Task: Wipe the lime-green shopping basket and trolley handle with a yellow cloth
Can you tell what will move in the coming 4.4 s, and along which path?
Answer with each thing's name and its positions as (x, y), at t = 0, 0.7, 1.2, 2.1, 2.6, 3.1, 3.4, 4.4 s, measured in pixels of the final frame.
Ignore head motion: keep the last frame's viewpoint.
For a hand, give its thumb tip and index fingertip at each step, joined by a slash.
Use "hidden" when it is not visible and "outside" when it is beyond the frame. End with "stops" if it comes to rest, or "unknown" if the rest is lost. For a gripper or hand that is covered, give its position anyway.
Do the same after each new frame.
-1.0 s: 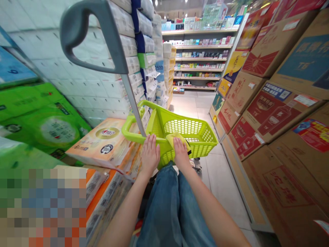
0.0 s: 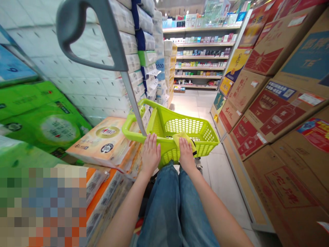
yellow cloth: (185, 139) (172, 139) (189, 140) (188, 140) (173, 138) (180, 139) (171, 138) (176, 139)
right hand: (184, 152)/(180, 138) (172, 153)/(167, 137) (187, 154)/(185, 139) (188, 154)/(185, 140) (173, 152)/(169, 137) (177, 153)/(175, 138) (171, 151)/(167, 138) (177, 153)/(172, 138)

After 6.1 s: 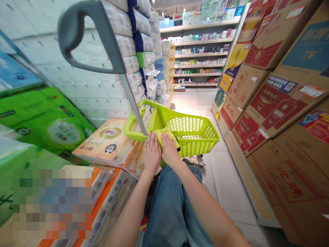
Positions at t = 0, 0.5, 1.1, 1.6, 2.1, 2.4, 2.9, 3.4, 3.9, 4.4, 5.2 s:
yellow cloth: (167, 135) (195, 138) (176, 137) (187, 138) (168, 136) (172, 137) (186, 138) (181, 138) (174, 137) (189, 138) (178, 137)
right hand: (165, 148)/(162, 135) (196, 151)/(191, 138) (177, 150)/(170, 136) (184, 151)/(180, 136) (163, 144)/(159, 133) (172, 149)/(164, 135) (184, 151)/(180, 134) (182, 153)/(175, 136) (173, 149)/(168, 134) (190, 152)/(183, 136) (179, 150)/(171, 136)

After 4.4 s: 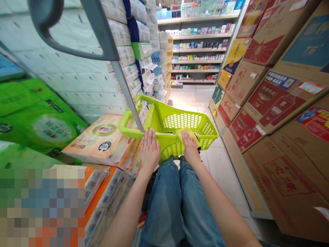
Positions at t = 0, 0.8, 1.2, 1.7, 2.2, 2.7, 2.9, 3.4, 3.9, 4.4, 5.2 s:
yellow cloth: (188, 135) (176, 134) (194, 136) (171, 133) (194, 135) (173, 134) (186, 135) (171, 134) (183, 134) (174, 134) (192, 135)
right hand: (188, 149)/(181, 132) (177, 147)/(170, 132) (192, 147)/(187, 132) (171, 147)/(163, 132) (192, 148)/(188, 133) (173, 148)/(165, 132) (187, 149)/(180, 133) (169, 146)/(164, 132) (184, 149)/(176, 133) (174, 148)/(167, 132) (191, 149)/(186, 133)

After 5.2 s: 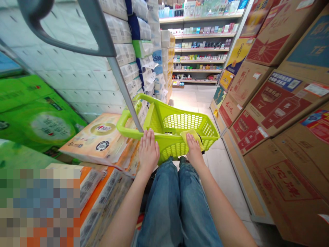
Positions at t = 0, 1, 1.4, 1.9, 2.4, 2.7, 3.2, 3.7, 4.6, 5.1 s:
yellow cloth: (192, 137) (191, 137) (166, 134) (191, 137) (166, 134) (174, 135) (180, 136) (177, 136) (175, 136) (188, 137)
right hand: (192, 150)/(187, 134) (190, 152)/(184, 134) (162, 147)/(156, 132) (191, 151)/(185, 135) (164, 147)/(157, 132) (176, 151)/(168, 133) (177, 149)/(172, 132) (178, 151)/(171, 134) (175, 152)/(168, 134) (184, 150)/(181, 133)

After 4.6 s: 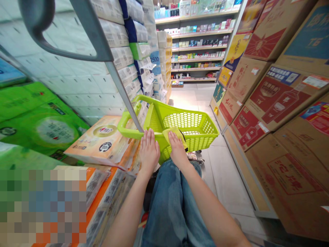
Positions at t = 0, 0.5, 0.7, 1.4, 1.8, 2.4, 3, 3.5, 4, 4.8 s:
yellow cloth: (175, 134) (187, 135) (165, 132) (189, 135) (165, 133) (187, 134) (180, 134) (176, 134) (175, 134) (165, 133)
right hand: (175, 150)/(167, 133) (184, 148)/(180, 132) (163, 145)/(157, 131) (188, 148)/(183, 132) (162, 145)/(157, 131) (186, 147)/(180, 133) (181, 147)/(174, 133) (174, 146)/(168, 132) (177, 148)/(169, 133) (162, 145)/(155, 131)

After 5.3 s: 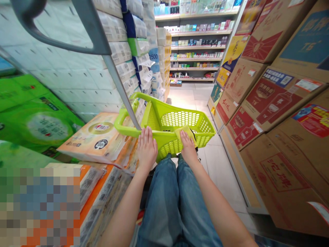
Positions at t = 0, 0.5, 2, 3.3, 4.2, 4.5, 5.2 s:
yellow cloth: (185, 133) (163, 131) (181, 133) (185, 133) (187, 133) (163, 131) (176, 133)
right hand: (186, 148)/(180, 132) (159, 142)/(154, 129) (183, 147)/(175, 131) (182, 144)/(178, 130) (186, 146)/(182, 131) (162, 144)/(156, 130) (175, 146)/(170, 130)

